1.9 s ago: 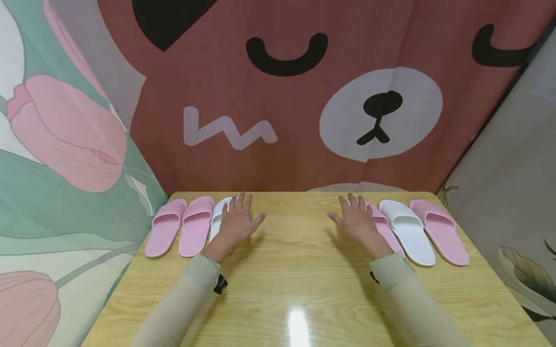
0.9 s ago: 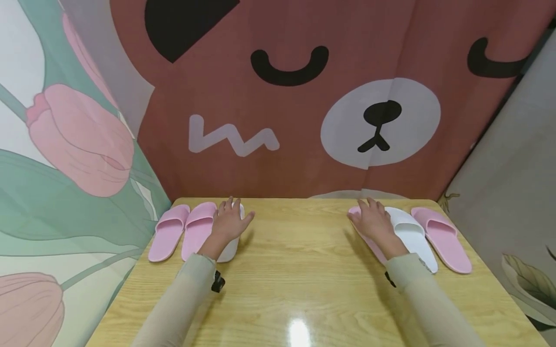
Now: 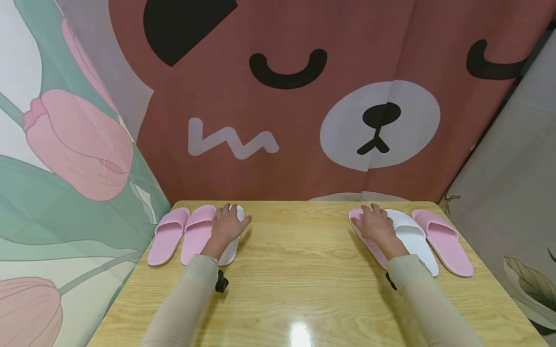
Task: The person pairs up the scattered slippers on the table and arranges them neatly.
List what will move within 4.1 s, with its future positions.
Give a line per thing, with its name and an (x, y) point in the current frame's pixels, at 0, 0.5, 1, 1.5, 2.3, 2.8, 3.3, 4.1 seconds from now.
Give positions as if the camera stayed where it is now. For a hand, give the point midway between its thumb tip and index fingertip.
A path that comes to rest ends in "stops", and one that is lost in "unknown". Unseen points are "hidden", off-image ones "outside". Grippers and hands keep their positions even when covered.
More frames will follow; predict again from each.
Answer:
pink slipper: (374, 239) (374, 239) (374, 239) (373, 239) (373, 238) (372, 240) (371, 238) (363, 233)

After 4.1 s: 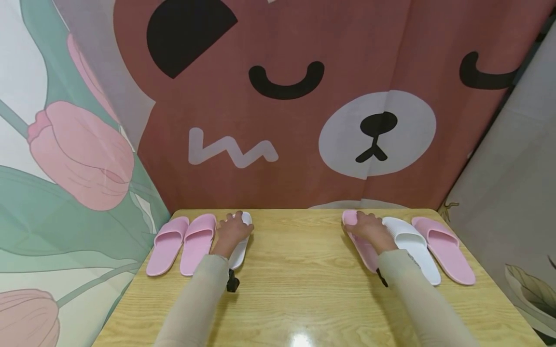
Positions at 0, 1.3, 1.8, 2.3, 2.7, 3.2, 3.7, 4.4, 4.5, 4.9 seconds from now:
white slipper: (237, 240) (247, 239) (253, 238) (258, 237) (261, 237) (266, 237) (270, 237) (275, 237) stops
pink slipper: (363, 240) (354, 237) (350, 238) (346, 237) (342, 236) (335, 235) (331, 236) (328, 236) stops
left hand: (248, 219) (258, 217) (264, 217) (268, 216) (272, 215) (276, 216) (280, 216) (285, 215) stops
right hand: (352, 221) (346, 217) (342, 217) (337, 216) (334, 216) (329, 216) (326, 216) (322, 216) stops

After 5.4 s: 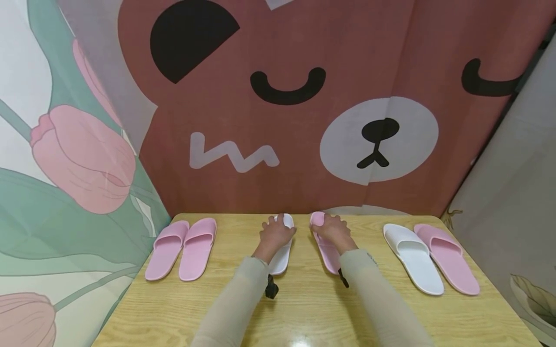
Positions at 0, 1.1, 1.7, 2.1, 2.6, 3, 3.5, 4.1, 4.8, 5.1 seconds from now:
pink slipper: (327, 243) (347, 245) (359, 248) (364, 251) stops
white slipper: (414, 258) (414, 258) (414, 258) (414, 258) (414, 258) (414, 258) (413, 256) (411, 256) (403, 247) (396, 244)
right hand: (322, 222) (341, 224) (350, 229) (354, 230) (370, 223) (387, 224) (397, 233) (395, 233) (388, 224) (382, 219)

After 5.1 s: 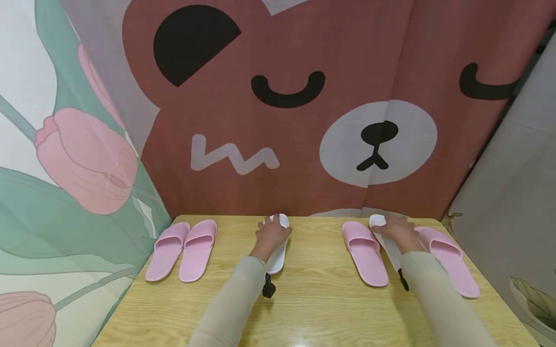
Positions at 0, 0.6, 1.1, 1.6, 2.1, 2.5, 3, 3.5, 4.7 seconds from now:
white slipper: (395, 246) (373, 241) (357, 240) (341, 240) (331, 239) (324, 239) (321, 241) (318, 244) (316, 246)
right hand: (381, 221) (360, 216) (348, 216) (332, 217) (322, 218) (317, 220) (315, 220) stops

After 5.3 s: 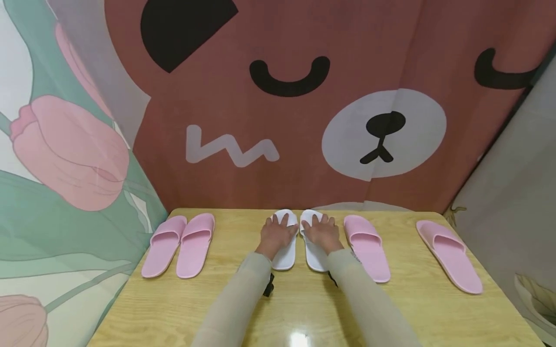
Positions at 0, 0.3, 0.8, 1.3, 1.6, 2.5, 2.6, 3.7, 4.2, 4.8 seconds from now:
left hand: (294, 219) (294, 220) (292, 217) (273, 211) (260, 210) (230, 217) (225, 218) (210, 225) stops
right hand: (312, 218) (311, 218) (312, 213) (320, 209) (328, 212) (350, 219) (352, 221) (355, 224) stops

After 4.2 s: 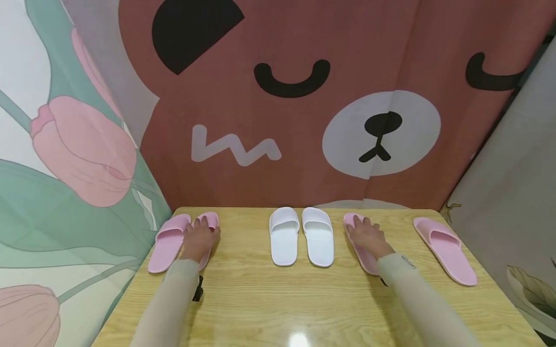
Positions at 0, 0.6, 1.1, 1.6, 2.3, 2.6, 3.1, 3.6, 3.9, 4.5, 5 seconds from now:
pink slipper: (365, 244) (365, 244) (364, 243) (364, 243) (365, 243) (364, 242) (363, 239) (362, 236) (361, 234) (357, 231) (352, 227)
left hand: (212, 223) (215, 223) (215, 224) (215, 224) (215, 223) (214, 223) (216, 222) (218, 221) (219, 221) stops
right hand: (354, 220) (353, 221) (353, 221) (353, 222) (353, 222) (353, 220) (353, 217) (352, 214) (351, 213) (346, 209) (342, 206)

